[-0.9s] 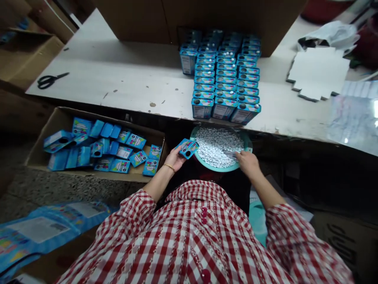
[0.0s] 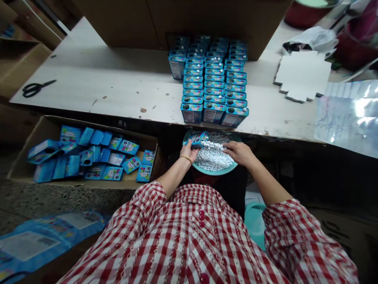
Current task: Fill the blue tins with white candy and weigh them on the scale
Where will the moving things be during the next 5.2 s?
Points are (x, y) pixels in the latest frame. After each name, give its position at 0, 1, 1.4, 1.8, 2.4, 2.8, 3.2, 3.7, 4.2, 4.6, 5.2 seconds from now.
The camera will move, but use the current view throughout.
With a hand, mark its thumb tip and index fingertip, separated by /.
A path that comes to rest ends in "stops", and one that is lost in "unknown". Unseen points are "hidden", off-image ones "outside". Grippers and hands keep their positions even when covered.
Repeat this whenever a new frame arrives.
narrow metal scoop: (216, 146) (216, 146) (229, 151) (216, 152) (216, 144) (211, 143) (229, 147) (216, 150) (217, 144) (213, 143) (216, 151)
blue candy tin: (198, 140) (200, 148) (200, 144) (202, 145) (197, 144) (201, 145) (200, 142) (200, 142) (199, 144) (202, 146) (201, 142)
left hand: (190, 137)/(191, 138) (205, 156)/(200, 143) (198, 149)/(197, 140) (200, 147)/(199, 144) (199, 149)/(197, 141) (201, 150)/(200, 142) (199, 147)/(196, 141) (200, 145)/(198, 141) (201, 149)/(199, 141) (203, 150)/(202, 143) (200, 146)/(198, 142)
right hand: (224, 150)/(221, 146) (221, 152)/(220, 148) (238, 155)/(236, 151) (217, 155)/(216, 150) (227, 150)/(223, 145) (220, 146)/(221, 147) (237, 153)/(235, 148) (219, 154)/(218, 150) (229, 150)/(225, 145) (220, 147)/(222, 147) (218, 157)/(217, 152)

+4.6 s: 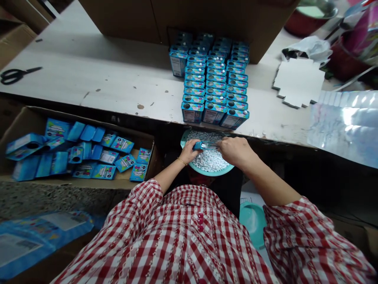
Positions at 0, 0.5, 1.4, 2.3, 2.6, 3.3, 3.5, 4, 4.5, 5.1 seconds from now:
narrow metal scoop: (213, 144) (214, 152) (211, 147) (215, 155) (218, 151) (213, 146) (228, 148) (222, 151) (220, 154) (220, 157)
blue candy tin: (201, 146) (200, 142) (200, 146) (193, 144) (195, 146) (193, 146) (170, 131) (173, 91) stops
blue candy tin: (144, 155) (144, 155) (144, 155) (144, 155) (144, 155) (144, 155) (144, 155) (142, 155) (141, 154) (140, 145)
left hand: (201, 151)/(201, 143) (199, 146)/(196, 142) (199, 151)/(199, 144) (192, 150)/(189, 143) (193, 150)/(191, 143) (193, 151)/(191, 144) (170, 137)/(166, 130) (162, 99)/(157, 90) (149, 156)/(142, 150) (148, 150)/(140, 144)
right hand: (220, 148)/(221, 149) (216, 157)/(214, 153) (218, 151)/(218, 149) (216, 158)/(215, 153) (226, 158)/(222, 153) (224, 152)/(223, 148) (239, 157)/(237, 150) (228, 163)/(230, 156) (224, 164)/(229, 158) (225, 163)/(227, 160)

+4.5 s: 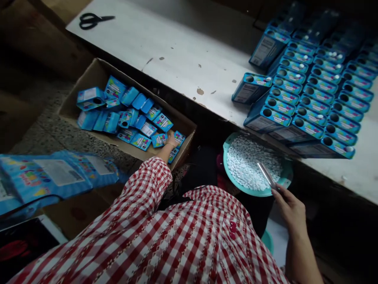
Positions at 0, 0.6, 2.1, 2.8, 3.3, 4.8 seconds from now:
narrow metal scoop: (267, 176) (261, 177) (274, 165) (283, 168) (255, 168) (255, 170)
blue candy tin: (178, 140) (191, 137) (259, 163) (258, 164) (254, 158) (250, 158)
left hand: (183, 142)/(178, 135) (192, 142)/(185, 132) (247, 172)/(259, 150) (246, 173)/(255, 148) (252, 170)/(245, 144) (246, 170)/(244, 145)
right hand: (272, 192)/(274, 185) (266, 187)/(268, 183) (283, 178)/(280, 170) (297, 183)/(293, 177) (256, 171)/(253, 166) (259, 175)/(257, 170)

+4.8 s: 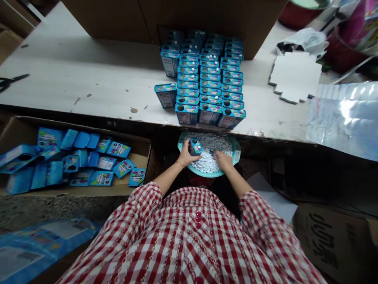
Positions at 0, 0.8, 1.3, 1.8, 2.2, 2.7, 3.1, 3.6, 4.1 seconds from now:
narrow metal scoop: (213, 154) (211, 145) (215, 145) (212, 151) (213, 145) (206, 143) (209, 144) (211, 149) (222, 149)
blue candy tin: (196, 147) (199, 148) (196, 147) (196, 148) (192, 146) (197, 149) (196, 148) (200, 149) (160, 116)
left hand: (201, 157)/(192, 138) (201, 158)/(198, 137) (199, 158)/(194, 138) (200, 159)/(193, 139) (197, 156)/(189, 136) (199, 159)/(197, 139) (202, 159)/(195, 137) (205, 160)/(198, 138) (176, 126)/(152, 108)
right hand: (216, 157)/(216, 154) (219, 150)/(217, 144) (224, 151)/(226, 147) (210, 154)/(209, 151) (221, 151)/(218, 146) (213, 146)/(214, 146) (217, 147)/(219, 144) (221, 153)/(220, 147) (232, 157)/(231, 152)

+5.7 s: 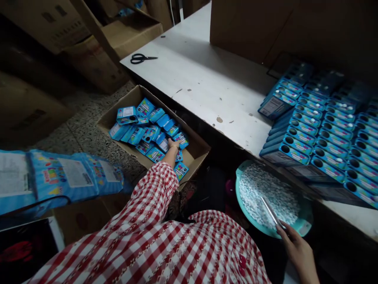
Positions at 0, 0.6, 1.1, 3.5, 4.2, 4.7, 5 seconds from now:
narrow metal scoop: (272, 212) (279, 211) (261, 193) hidden (288, 215) (268, 195) (283, 200)
blue candy tin: (180, 140) (232, 231) (231, 215) (254, 180) (254, 186) (260, 189) (263, 189)
left hand: (182, 141)/(175, 138) (220, 234)/(231, 219) (221, 230)/(237, 207) (248, 191)/(253, 168) (251, 199)/(252, 173) (256, 203)/(258, 175) (254, 198)/(265, 177)
right hand: (277, 228)/(278, 223) (288, 223)/(286, 216) (262, 197)/(260, 191) unknown

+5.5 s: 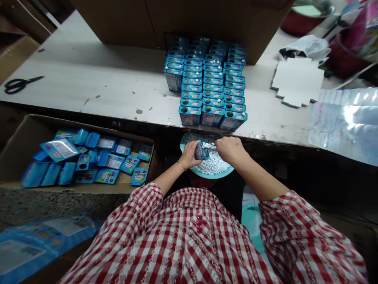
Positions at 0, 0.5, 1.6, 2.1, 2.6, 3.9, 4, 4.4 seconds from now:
narrow metal scoop: (210, 144) (222, 146) (214, 145) (222, 149) (216, 155) (227, 151) (228, 155) (216, 157)
left hand: (200, 161)/(201, 141) (199, 160)/(198, 140) (200, 160)/(201, 140) (199, 160)/(197, 140) (205, 160)/(199, 141) (197, 161)/(193, 141) (197, 161)/(192, 141) (200, 162)/(195, 144)
right hand: (221, 145)/(219, 148) (238, 151)/(230, 149) (227, 148)/(222, 148) (238, 152)/(231, 150) (217, 156)/(213, 153) (239, 153)/(233, 151) (240, 158)/(235, 157) (222, 158)/(218, 156)

